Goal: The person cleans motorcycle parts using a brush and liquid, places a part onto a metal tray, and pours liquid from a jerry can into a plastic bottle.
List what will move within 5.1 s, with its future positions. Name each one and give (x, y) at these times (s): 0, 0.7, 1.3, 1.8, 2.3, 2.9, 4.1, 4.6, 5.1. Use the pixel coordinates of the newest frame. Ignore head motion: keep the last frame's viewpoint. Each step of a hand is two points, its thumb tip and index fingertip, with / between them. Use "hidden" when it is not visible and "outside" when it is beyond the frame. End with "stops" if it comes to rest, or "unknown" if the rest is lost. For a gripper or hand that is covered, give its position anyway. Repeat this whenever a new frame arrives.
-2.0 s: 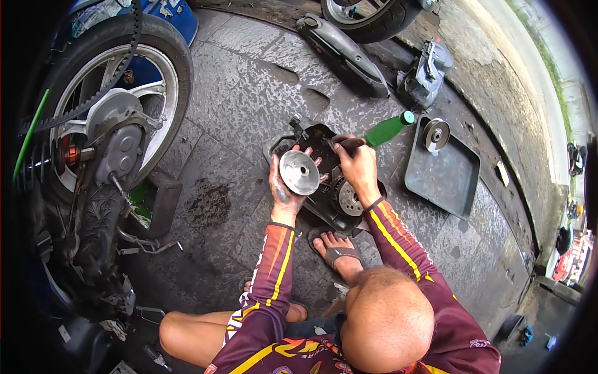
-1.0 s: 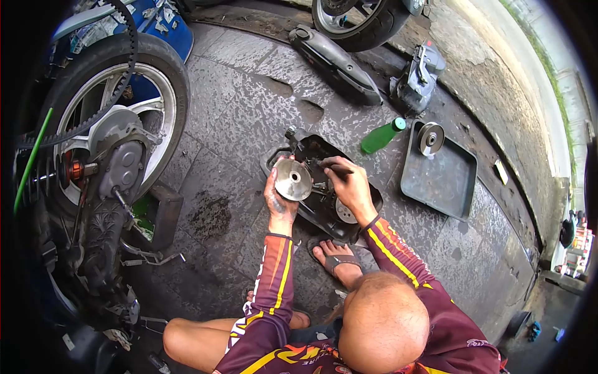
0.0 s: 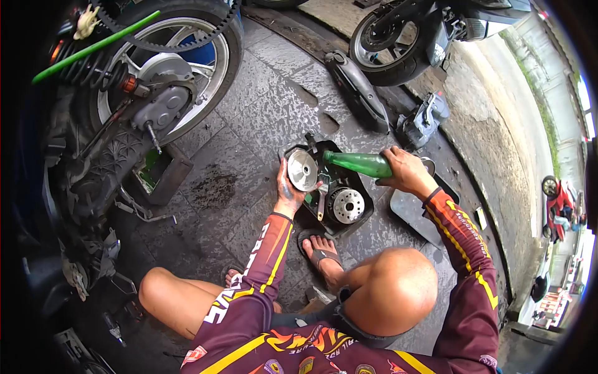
silver finned pulley disc: (302, 171) (316, 171) (317, 167) (322, 169) (318, 166) (319, 168) (328, 163) (327, 164) (332, 169)
green plastic bottle: (363, 164) (360, 163) (366, 165) (373, 168) (377, 165) (373, 170) (379, 173) (376, 164) (358, 173)
left hand: (280, 159)/(302, 153) (294, 152)/(317, 152) (315, 163)/(315, 162) (307, 159)/(314, 156) (299, 159)/(310, 155) (304, 158)/(313, 156) (334, 181)/(329, 170) (331, 183)/(327, 172) (339, 182)/(334, 169)
right hand: (381, 183)/(386, 156) (388, 171)/(392, 156) (392, 177)/(398, 160) (398, 175)/(404, 163) (402, 173)/(408, 161) (397, 184)/(402, 160) (407, 175)/(412, 167) (410, 162)/(408, 152) (388, 181)/(376, 146)

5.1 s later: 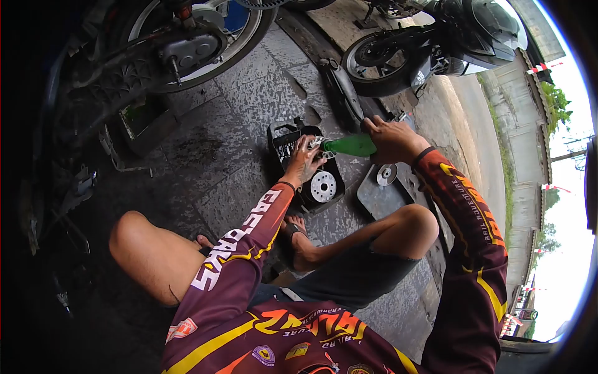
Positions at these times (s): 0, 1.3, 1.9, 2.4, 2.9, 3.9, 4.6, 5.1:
green plastic bottle: (354, 145) (366, 120) (373, 120) (381, 117) (382, 108) (370, 102) (373, 118) (381, 130)
left hand: (324, 160)/(322, 148) (318, 166)/(314, 156) (317, 167)/(313, 156) (318, 168)/(314, 157) (319, 171)/(319, 159) (320, 174)/(325, 162) (328, 164)/(326, 151) (324, 159)/(326, 148)
right hand: (377, 155)/(370, 128) (400, 117)/(374, 100) (403, 114)/(371, 106) (408, 111)/(379, 103) (409, 101)/(382, 91) (390, 94)/(367, 89) (389, 105)/(369, 105) (407, 117)/(382, 110)

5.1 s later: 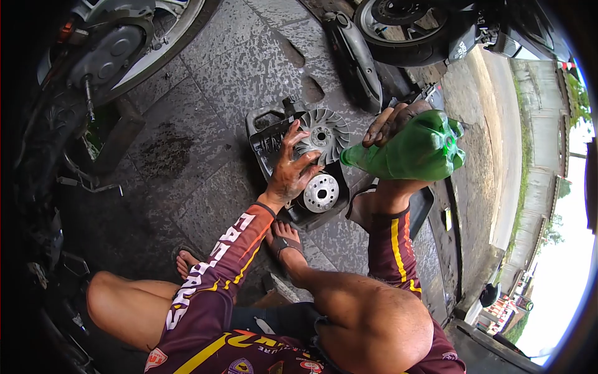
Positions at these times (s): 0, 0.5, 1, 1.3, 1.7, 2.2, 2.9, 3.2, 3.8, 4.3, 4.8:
silver finned pulley disc: (321, 137) (323, 149) (314, 150) (319, 152) (317, 150) (315, 150) (301, 157) (311, 158) (313, 160) (315, 162) (310, 164)
green plastic bottle: (407, 150) (399, 146) (406, 138) (406, 136) (392, 144) (387, 142) (405, 152) (404, 151) (409, 155) (397, 153) (385, 158)
left hand: (319, 167)/(321, 155) (325, 163)/(321, 150) (296, 143)/(303, 142) (301, 143)/(303, 137) (305, 153)/(302, 138) (304, 153)/(302, 139) (287, 135)/(308, 139) (284, 133)/(319, 136) (293, 142)/(320, 137) (293, 135)/(324, 134) (295, 136)/(319, 132)
right hand: (454, 134)/(414, 115) (443, 125)/(396, 115) (446, 129)/(411, 108) (454, 130)/(405, 108) (449, 137)/(396, 119) (444, 128)/(391, 114) (440, 133)/(412, 123) (456, 146)/(403, 123) (447, 141)/(419, 120) (447, 155)/(397, 130) (431, 157)/(380, 135)

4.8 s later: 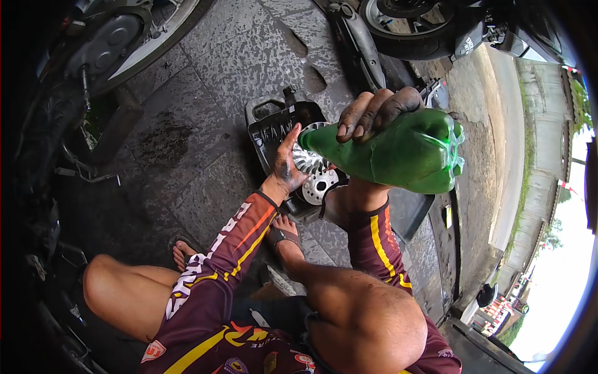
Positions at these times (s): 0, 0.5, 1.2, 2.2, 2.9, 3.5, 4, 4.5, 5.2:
silver finned pulley disc: (309, 155) (306, 137) (300, 135) (301, 141) (304, 148) stops
green plastic bottle: (388, 151) (380, 153) (395, 147) (400, 143) (413, 159) (400, 163) (383, 134) (392, 135) (400, 165)
left hand: (295, 126)/(320, 122) (287, 118)/(307, 110) (269, 113)/(298, 116) (272, 117)/(311, 118) (287, 131)/(318, 116) (275, 117)/(315, 111) (286, 117)/(319, 113) (285, 119)/(317, 122) (283, 118)/(317, 120)
right hand: (437, 152)/(383, 126) (424, 148)/(374, 129) (446, 137)/(394, 123) (456, 138)/(405, 117) (474, 152)/(424, 129) (450, 143)/(405, 138) (437, 125)/(391, 112) (439, 129)/(412, 111) (462, 159)/(414, 142)

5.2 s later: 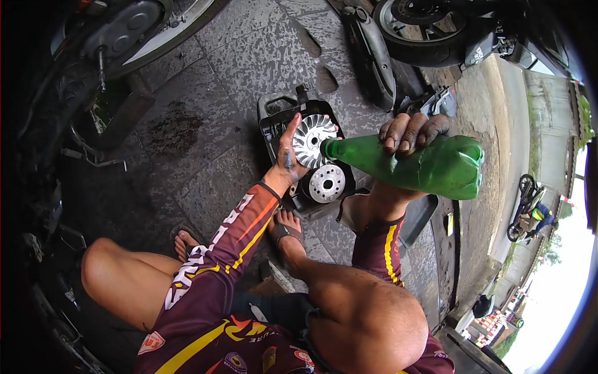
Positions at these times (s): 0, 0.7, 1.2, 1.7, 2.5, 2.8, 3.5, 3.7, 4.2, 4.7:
silver finned pulley disc: (316, 141) (313, 140) (315, 144) (324, 139) (318, 145) (317, 145) (320, 144) (316, 136) (304, 133) (312, 138)
green plastic bottle: (409, 163) (399, 145) (415, 151) (428, 146) (418, 166) (406, 163) (436, 159) (430, 163) (419, 168) (418, 162)
left hand: (295, 114)/(328, 118) (295, 111)/(319, 121) (319, 126)/(318, 127) (341, 160)/(310, 103) (300, 118)/(332, 122) (297, 120)/(329, 125) (289, 112)/(339, 122) (287, 108)/(329, 112) (290, 112)/(307, 113) (327, 116)/(317, 108)
right hand: (468, 160)/(423, 141) (445, 138)/(411, 119) (468, 149)/(428, 124) (482, 151)/(443, 121) (485, 165)/(430, 140) (469, 154)/(421, 138) (492, 165)/(457, 138) (484, 167)/(446, 145) (466, 153)/(425, 147) (463, 153)/(429, 135)

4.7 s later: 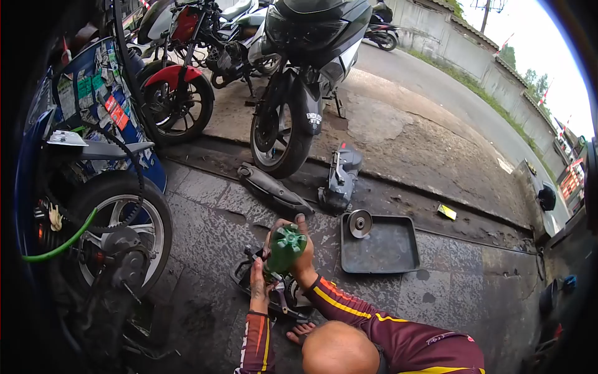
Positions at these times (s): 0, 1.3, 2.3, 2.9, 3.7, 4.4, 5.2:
silver finned pulley disc: (268, 274) hidden (268, 262) (263, 261) (273, 266) (259, 264) (273, 273)
green plastic bottle: (285, 248) (295, 249) (305, 220) (295, 245) (282, 259) (286, 249) (285, 238)
left hand: (260, 258)/(260, 256) (266, 261)/(255, 249) (286, 274)/(247, 243) (282, 270)/(242, 243) (256, 253)/(268, 252) (269, 256)/(226, 262) (289, 280)/(252, 256)
right hand: (307, 216)/(278, 232) (305, 222)/(281, 226) (331, 195)/(299, 211) (307, 219)/(286, 227) (283, 240)/(273, 240) (309, 215)/(278, 237) (301, 211)/(280, 224)

